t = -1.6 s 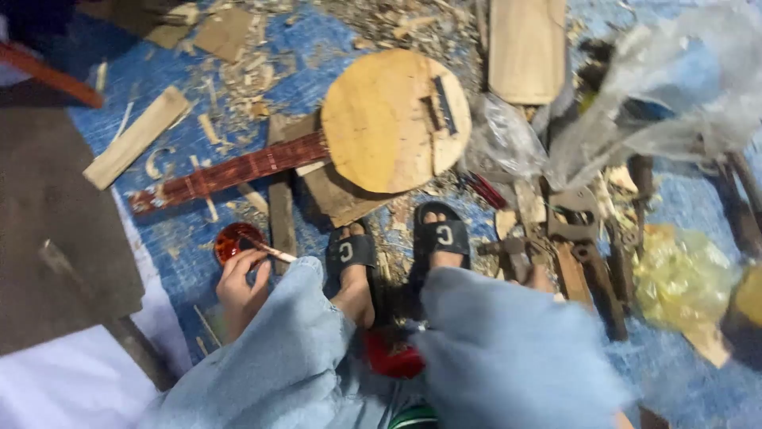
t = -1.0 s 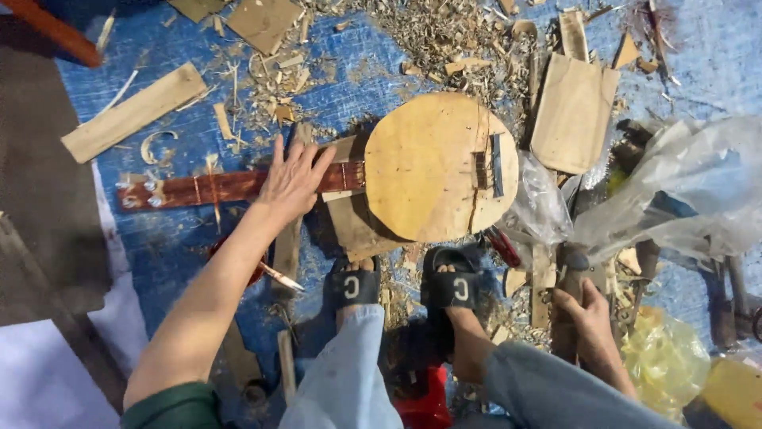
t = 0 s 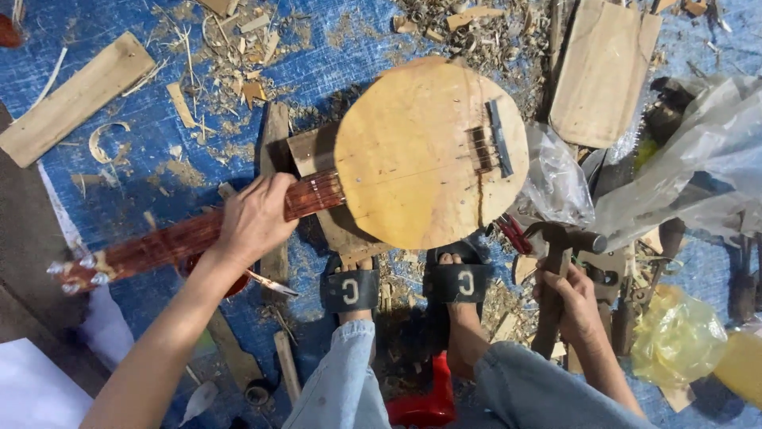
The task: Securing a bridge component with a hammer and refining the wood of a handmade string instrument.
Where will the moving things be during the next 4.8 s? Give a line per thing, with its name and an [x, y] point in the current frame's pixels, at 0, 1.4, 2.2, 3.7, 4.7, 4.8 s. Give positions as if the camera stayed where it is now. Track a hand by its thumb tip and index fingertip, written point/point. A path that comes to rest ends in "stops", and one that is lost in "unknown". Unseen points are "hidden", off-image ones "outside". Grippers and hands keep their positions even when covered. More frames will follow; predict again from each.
round-bodied wooden string instrument: [387, 169] [359, 180] [356, 179] [363, 179] stops
claw hammer: [555, 272] [509, 206] [524, 208] [527, 196] [524, 248] [524, 248]
wide wooden board with rounded corners: [605, 74] [605, 74] [605, 74] [605, 74] [597, 89] [598, 79]
left hand: [290, 208]/[290, 191] [312, 258]/[290, 244] [218, 205]/[231, 199] [447, 232]/[465, 217] [455, 220]/[479, 203] [456, 220]/[480, 202]
right hand: [544, 273]/[538, 265] [502, 211]/[513, 209] [517, 212]/[521, 210] [535, 197]/[534, 200] [617, 129]/[617, 132] [621, 122]/[622, 114]

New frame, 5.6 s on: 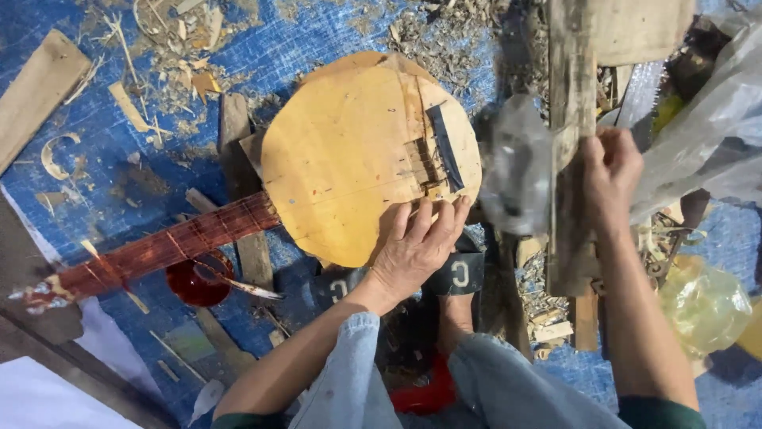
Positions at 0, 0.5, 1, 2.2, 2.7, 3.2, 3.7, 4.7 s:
round-bodied wooden string instrument: [333, 179] [333, 179] [328, 183] [315, 182] stops
claw hammer: [507, 292] [507, 292] [507, 292] [708, 302] [393, 232] [402, 238] [386, 209] [412, 261]
long weathered wooden plank: [573, 137] [454, 170] [447, 238] stops
left hand: [455, 237]/[463, 205] [450, 223]/[465, 198] [448, 220]/[464, 196] [441, 221]/[462, 194] [436, 222]/[464, 199] [442, 217]/[462, 194] [429, 220]/[458, 200] [431, 222]/[446, 213]
right hand: [585, 136]/[587, 136] [468, 178]/[463, 178] [528, 238]/[532, 234] [732, 321]/[749, 302] [534, 232]/[537, 226] [537, 224]/[524, 205] [513, 213]/[522, 209] [522, 264]/[523, 244]

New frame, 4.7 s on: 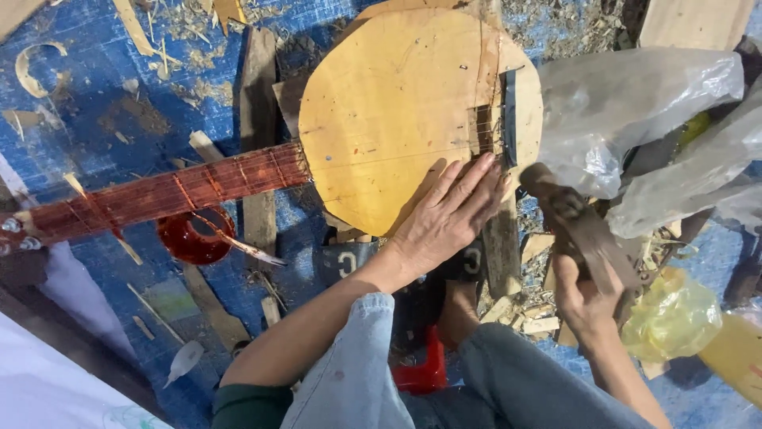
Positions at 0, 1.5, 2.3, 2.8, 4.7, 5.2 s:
claw hammer: [581, 236] [566, 221] [583, 218] [565, 194] [566, 213] [604, 239]
left hand: [470, 202]/[495, 194] [482, 195]/[495, 134] [488, 211]/[490, 142] [486, 205]/[486, 138] [484, 202]/[490, 142] [492, 207]/[504, 157]
right hand: [567, 255]/[565, 236] [546, 254]/[547, 246] [565, 237]/[553, 216] [554, 228]/[557, 203] [552, 235]/[558, 218] [572, 263]/[572, 237]

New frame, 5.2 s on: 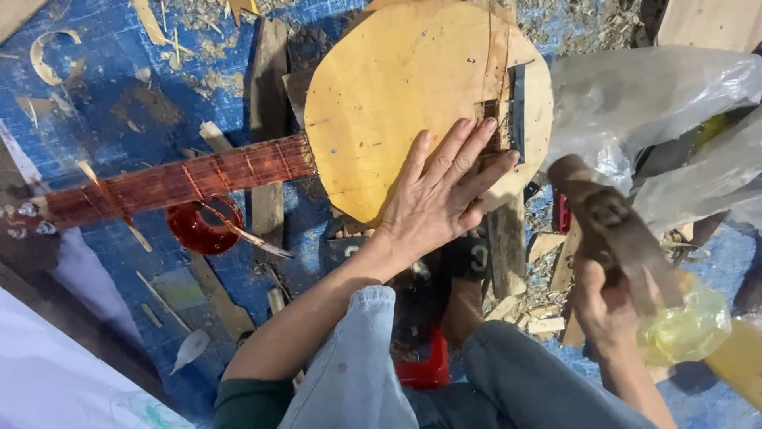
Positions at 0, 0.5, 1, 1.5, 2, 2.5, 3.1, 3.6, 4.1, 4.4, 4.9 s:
claw hammer: [616, 236] [573, 209] [604, 219] [576, 205] [570, 208] [572, 205] [623, 166] [618, 186] [576, 173] [581, 200] [602, 221]
left hand: [501, 203]/[515, 152] [493, 199]/[501, 140] [494, 198]/[506, 143] [489, 194]/[514, 145] [523, 194]/[516, 113] [513, 184]/[493, 94] [516, 177]/[497, 92] [510, 182]/[497, 94] [510, 179]/[497, 92] [507, 182]/[495, 92] [502, 182]/[522, 126]
right hand: [581, 261]/[581, 235] [569, 232]/[577, 200] [588, 247]/[582, 250] [565, 238]/[575, 209] [563, 240]/[573, 208] [566, 240]/[571, 238] [599, 192]/[587, 206] [595, 217]/[601, 196] [565, 201]/[546, 161] [573, 230]/[570, 223] [580, 250]/[582, 236]

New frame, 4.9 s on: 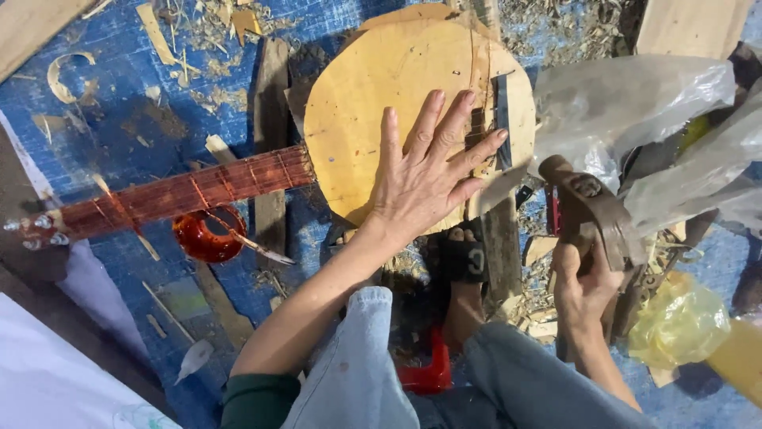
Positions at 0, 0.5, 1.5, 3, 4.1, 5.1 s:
claw hammer: [588, 220] [586, 239] [563, 254] [573, 266] stops
roll of black tape: hidden hidden hidden hidden [246, 376] [230, 357]
left hand: [490, 184]/[505, 131] [482, 183]/[502, 153] [457, 196]/[481, 171] [265, 308]/[234, 290] [242, 326]/[244, 309] [244, 370]/[237, 362]
right hand: [568, 248]/[570, 235] [563, 256]/[562, 258] [547, 263]/[572, 249] [621, 243]/[630, 226] [640, 295]/[660, 283] [635, 304]/[641, 288]

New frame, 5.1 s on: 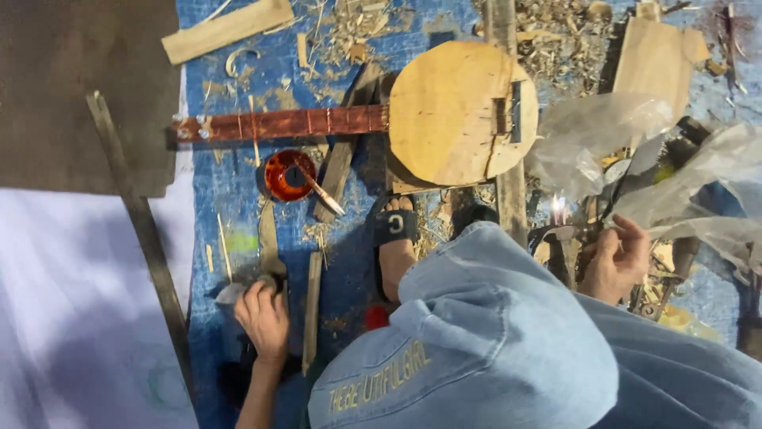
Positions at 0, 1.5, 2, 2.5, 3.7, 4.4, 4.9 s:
roll of black tape: [269, 284] [507, 139] [504, 153] [478, 149] [479, 153] [491, 143] [487, 117]
left hand: [278, 295]/[274, 287] [530, 147]/[538, 131] [532, 170]/[533, 169] [500, 145]/[506, 148] [502, 149]/[508, 148] [505, 151]/[504, 138] [510, 137]/[487, 115]
right hand: [609, 230]/[613, 220] [567, 179]/[565, 153] [569, 202]/[555, 181] unknown

